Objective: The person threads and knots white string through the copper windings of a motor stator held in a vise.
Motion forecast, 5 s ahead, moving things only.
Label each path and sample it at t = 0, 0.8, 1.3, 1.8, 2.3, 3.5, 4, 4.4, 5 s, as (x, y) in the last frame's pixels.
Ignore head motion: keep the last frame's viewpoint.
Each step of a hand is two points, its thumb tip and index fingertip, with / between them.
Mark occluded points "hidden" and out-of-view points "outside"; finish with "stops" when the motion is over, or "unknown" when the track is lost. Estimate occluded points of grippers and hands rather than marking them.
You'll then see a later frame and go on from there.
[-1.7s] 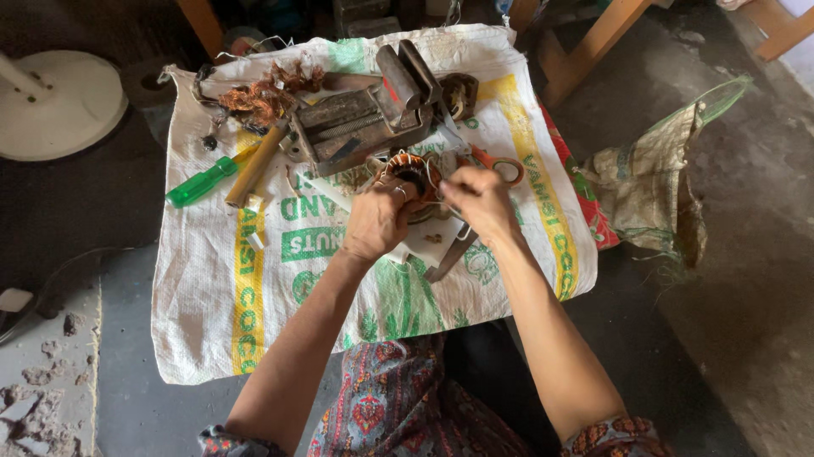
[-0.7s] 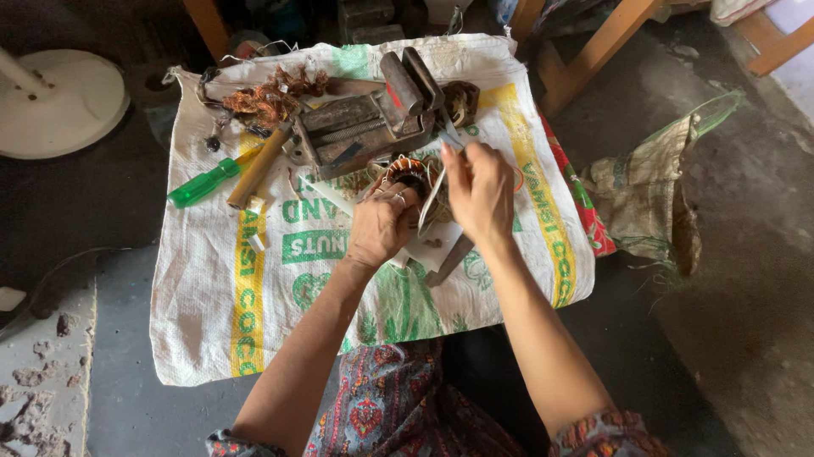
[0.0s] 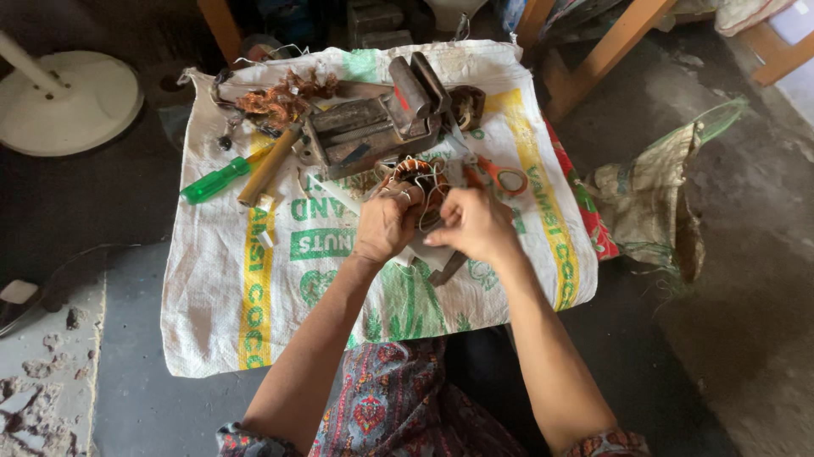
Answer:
white string: (427, 206) (413, 247) (413, 234) stops
right hand: (424, 234)/(440, 218) (367, 372)/(379, 364) (470, 171)/(467, 165) (480, 193)/(471, 186) (473, 191)/(468, 187) (502, 182)/(494, 164) (453, 220)/(450, 216) (433, 233)/(439, 231) (433, 239)/(435, 238)

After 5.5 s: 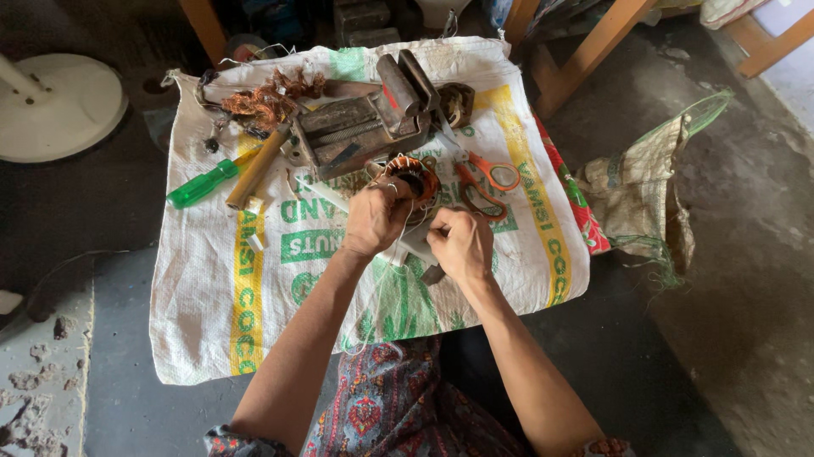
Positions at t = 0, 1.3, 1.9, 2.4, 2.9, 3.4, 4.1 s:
right hand: (429, 231)/(431, 230) (433, 229)/(435, 226) (436, 225)/(440, 220) (424, 217)/(428, 209) (427, 231)/(430, 218) (441, 184)/(438, 170) (421, 187)/(419, 197)

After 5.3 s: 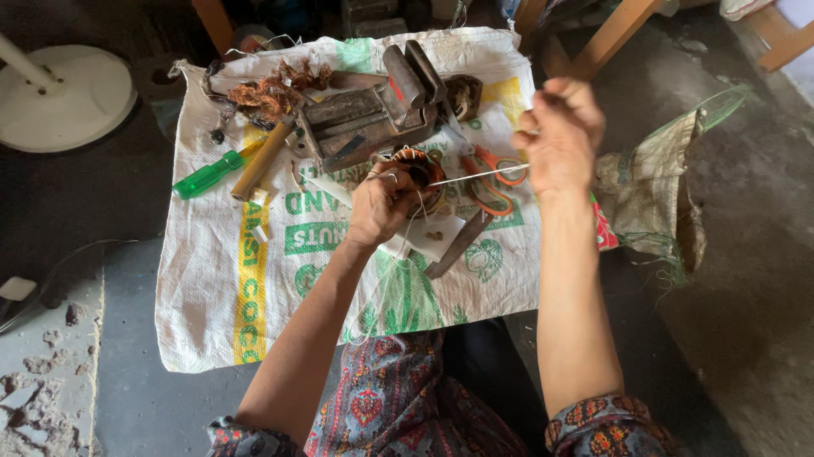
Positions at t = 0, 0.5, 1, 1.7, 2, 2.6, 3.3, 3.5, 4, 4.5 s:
white string: (471, 176) (424, 202) (422, 196) (436, 199) (430, 203) (447, 206) (434, 187) (432, 186) (433, 177) (471, 163)
right hand: (535, 98)/(545, 89) (433, 212)/(435, 205) (419, 215)/(421, 210) (438, 216)/(434, 193) (436, 205)/(431, 203) (464, 155)/(455, 155) (469, 98)/(460, 107) (464, 149)/(464, 130) (450, 163)/(443, 158) (525, 77)/(519, 65)

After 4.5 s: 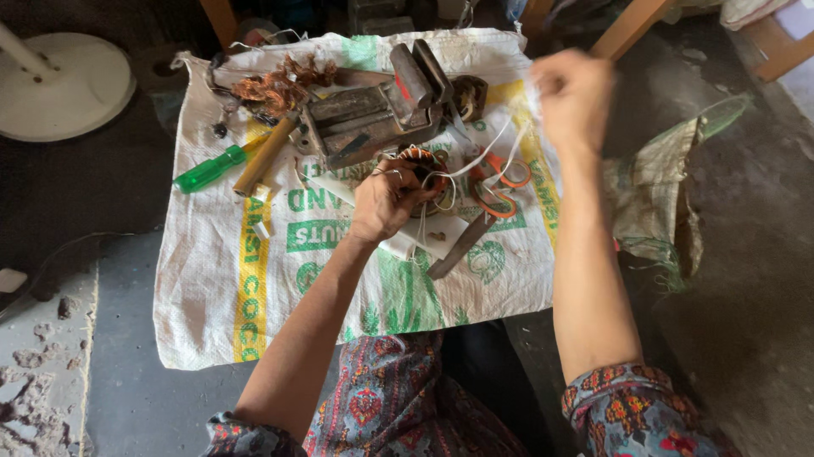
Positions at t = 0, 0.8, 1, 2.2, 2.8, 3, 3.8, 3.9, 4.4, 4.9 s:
white string: (477, 163) (451, 187) (455, 192) (436, 180) (432, 189) (432, 188) (433, 184) (433, 181) (448, 187) (442, 181)
white insulation paper sheet: (430, 234) (430, 234) (430, 234) (422, 220) (427, 227) (412, 224) (429, 228) (433, 224) (438, 222) (430, 225)
left hand: (431, 197)/(418, 190) (429, 190)/(417, 186) (429, 191)/(417, 186) (424, 168)/(410, 166) (424, 170)/(408, 170) (423, 171)/(410, 173) (426, 168)/(416, 166) (425, 167)/(418, 165) (425, 194)/(417, 189) (427, 190)/(417, 185)
right hand: (535, 77)/(529, 65) (461, 247)/(464, 245) (499, 238)/(502, 234) (436, 208)/(458, 176) (469, 223)/(462, 209) (415, 234)/(430, 212) (450, 220)/(454, 214) (456, 209)/(464, 204) (474, 201)/(482, 186) (433, 208)/(451, 204)

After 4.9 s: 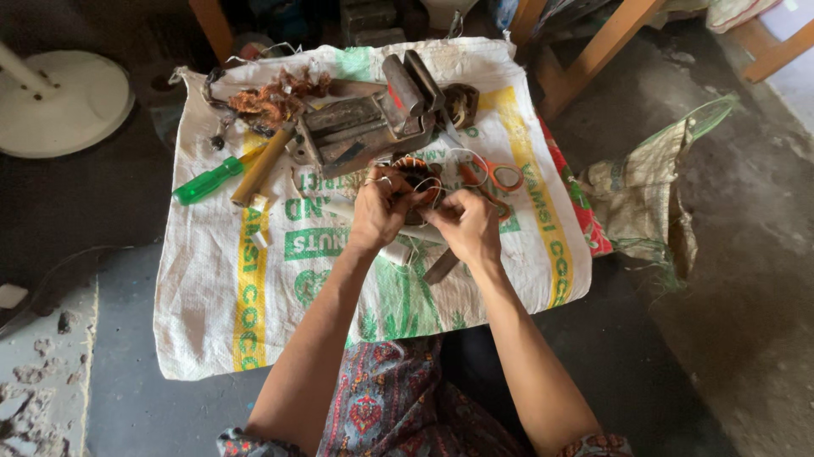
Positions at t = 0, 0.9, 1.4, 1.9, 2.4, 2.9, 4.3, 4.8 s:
white string: (435, 188) (451, 186) (423, 196) (418, 195) (416, 195) (426, 195) (436, 214) (433, 210)
left hand: (420, 197)/(411, 193) (419, 196)/(408, 191) (419, 187)/(406, 184) (415, 177)/(401, 176) stops
right hand: (427, 214)/(444, 210) (483, 183)/(490, 179) (423, 224)/(433, 207) (418, 221)/(428, 214) (410, 222)/(425, 214) (435, 225)/(440, 219) (463, 224)/(460, 226) (476, 236)/(486, 239)

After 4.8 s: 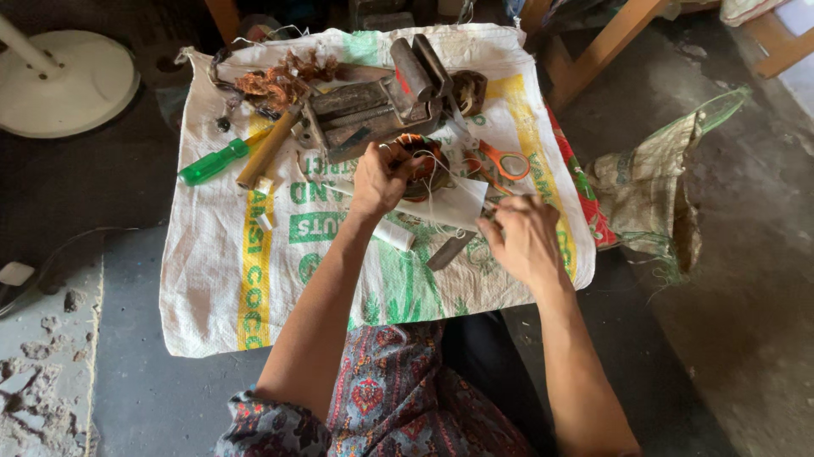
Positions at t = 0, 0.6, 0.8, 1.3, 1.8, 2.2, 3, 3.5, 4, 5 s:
white string: (440, 194) (441, 192) (452, 190) (435, 184) (439, 176) (476, 156) (435, 169) (478, 148) (438, 166) (451, 162)
left hand: (423, 161)/(402, 160) (419, 159)/(405, 160) (421, 159)/(402, 158) (426, 173)/(414, 169) stops
right hand: (483, 221)/(493, 225) (450, 218)/(448, 221) (478, 202)/(464, 217) (457, 261)/(464, 248) (448, 178)/(453, 175) (531, 140)/(536, 140) (448, 159)/(440, 155) (554, 121)/(558, 107) (450, 164)/(446, 155) (476, 145)/(484, 157)

